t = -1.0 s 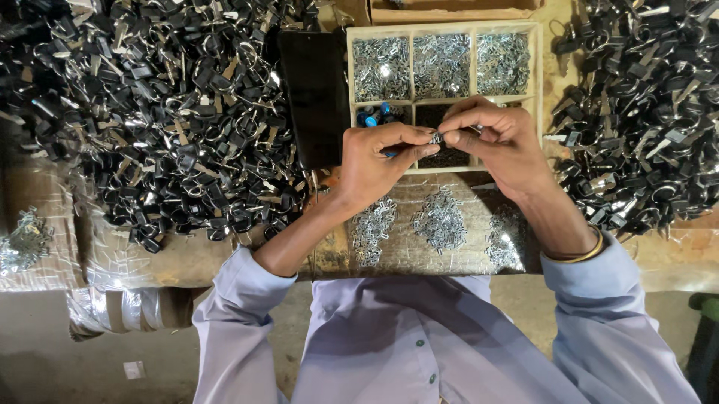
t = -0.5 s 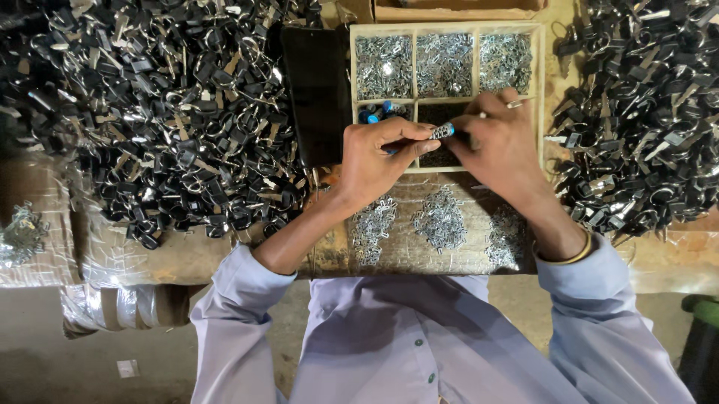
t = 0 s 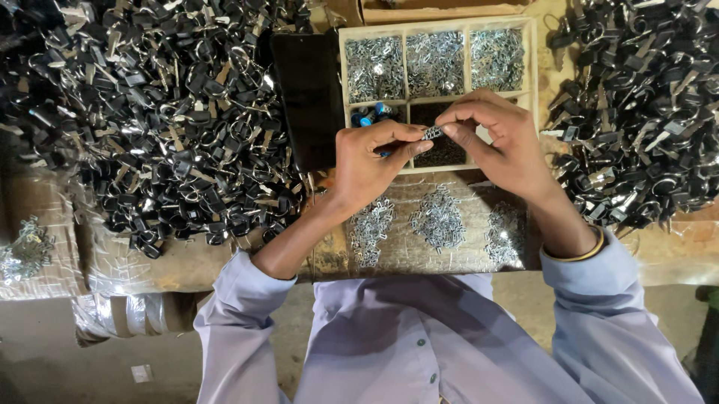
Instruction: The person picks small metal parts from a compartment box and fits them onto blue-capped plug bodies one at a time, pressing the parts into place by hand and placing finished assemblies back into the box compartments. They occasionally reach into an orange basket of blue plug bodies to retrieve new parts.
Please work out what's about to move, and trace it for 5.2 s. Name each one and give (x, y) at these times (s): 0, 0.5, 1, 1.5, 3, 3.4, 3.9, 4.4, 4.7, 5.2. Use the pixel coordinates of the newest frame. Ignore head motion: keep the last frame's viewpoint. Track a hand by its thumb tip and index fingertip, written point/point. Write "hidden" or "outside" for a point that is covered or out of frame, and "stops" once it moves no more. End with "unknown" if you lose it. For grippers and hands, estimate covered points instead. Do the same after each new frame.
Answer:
blue-capped metal plug body: (434, 132) (434, 134) (436, 139) (407, 281) (421, 288) stops
left hand: (424, 144)/(418, 133) (425, 145)/(420, 134) (427, 150)/(422, 138) (401, 292)/(393, 280) (417, 298)/(412, 289) (416, 298)/(408, 286) stops
right hand: (448, 132)/(443, 120) (459, 121)/(448, 108) (500, 196)/(499, 182) (448, 296)/(461, 272) (433, 295)/(436, 284) (452, 296)/(453, 285) (431, 297)/(436, 291) (445, 296)/(449, 287) (449, 297)/(453, 293) (427, 299)/(434, 291)

